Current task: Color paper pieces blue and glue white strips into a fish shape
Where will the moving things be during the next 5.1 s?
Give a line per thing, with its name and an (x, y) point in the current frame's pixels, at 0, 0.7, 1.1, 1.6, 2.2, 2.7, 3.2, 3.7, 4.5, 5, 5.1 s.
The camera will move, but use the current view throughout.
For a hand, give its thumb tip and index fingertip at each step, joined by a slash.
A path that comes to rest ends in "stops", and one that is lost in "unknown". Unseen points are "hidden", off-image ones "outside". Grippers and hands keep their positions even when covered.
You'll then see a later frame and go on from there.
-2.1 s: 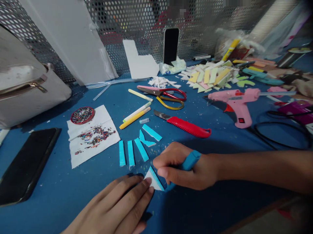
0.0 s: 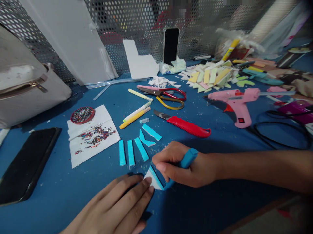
blue marker pen: (182, 167) (182, 167) (182, 167) (182, 167) (180, 162) (174, 158) (175, 159) (177, 161) (181, 166) (178, 160) (176, 155)
right hand: (158, 173)/(175, 179) (158, 173)/(175, 179) (159, 175)/(177, 177) (158, 176)/(177, 177) (155, 164)/(169, 174) (152, 163)/(164, 165) (153, 163)/(164, 167) (155, 164)/(169, 171) (158, 171)/(175, 179) (154, 164)/(165, 172) (154, 157)/(162, 165)

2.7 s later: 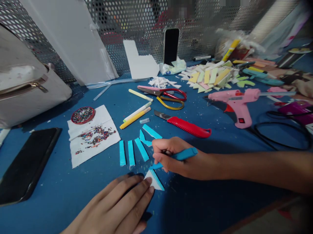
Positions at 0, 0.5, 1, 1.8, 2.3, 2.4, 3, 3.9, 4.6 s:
blue marker pen: (175, 158) (176, 159) (178, 161) (181, 166) (178, 160) (176, 156) (177, 158) (177, 155) (178, 158)
right hand: (153, 164)/(164, 165) (154, 164)/(164, 168) (155, 164)/(170, 171) (159, 171)/(175, 179) (154, 164)/(166, 172) (154, 158)/(162, 166) (154, 159)/(165, 168) (153, 153)/(163, 164) (154, 155)/(166, 168)

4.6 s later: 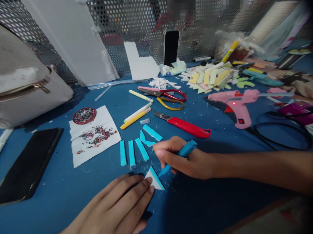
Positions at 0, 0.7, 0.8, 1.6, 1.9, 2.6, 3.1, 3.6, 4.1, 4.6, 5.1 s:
blue marker pen: (178, 158) (178, 159) (176, 156) (175, 159) (174, 159) (178, 162) (181, 165) (179, 164) (173, 159) (177, 162) (176, 160)
right hand: (154, 155)/(166, 168) (154, 155)/(168, 169) (154, 157)/(167, 166) (153, 163)/(166, 166) (152, 164)/(165, 166) (155, 167)/(170, 174) (156, 174)/(174, 180) (155, 170)/(170, 178) (152, 165)/(163, 166) (154, 167)/(170, 173) (154, 165)/(166, 171)

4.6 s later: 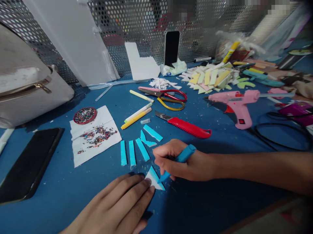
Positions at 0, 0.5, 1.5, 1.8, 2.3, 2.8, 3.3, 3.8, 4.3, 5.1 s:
blue marker pen: (178, 162) (176, 161) (173, 160) (175, 160) (176, 160) (178, 160) (177, 158) (176, 155) (176, 157) (177, 157)
right hand: (155, 167)/(170, 173) (154, 165)/(166, 171) (153, 168)/(165, 167) (152, 166)/(165, 169) (152, 165)/(166, 169) (152, 163)/(168, 170) (152, 159)/(168, 169) (152, 155)/(165, 167) (153, 156)/(167, 169) (153, 155)/(168, 168)

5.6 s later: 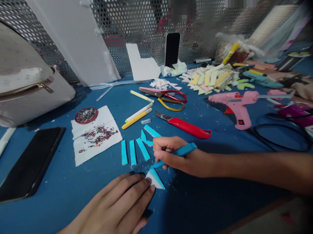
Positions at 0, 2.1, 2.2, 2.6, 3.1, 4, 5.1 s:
right hand: (152, 158)/(165, 163) (154, 151)/(167, 159) (154, 151)/(167, 159) (155, 150)/(168, 159) (154, 158)/(166, 163) (154, 166)/(164, 165) (154, 167)/(163, 169)

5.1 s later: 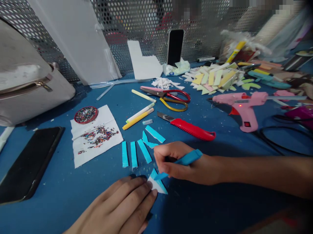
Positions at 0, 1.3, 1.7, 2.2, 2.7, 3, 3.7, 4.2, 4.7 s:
blue marker pen: (179, 164) (180, 165) (181, 167) (181, 161) (187, 169) (184, 169) stops
right hand: (156, 172)/(165, 173) (158, 173)/(172, 174) (159, 176)/(173, 176) (161, 171)/(156, 164) (161, 173)/(168, 180) (161, 180)/(176, 173) (161, 183)/(175, 174) (161, 183)/(175, 174) (159, 178)/(175, 173)

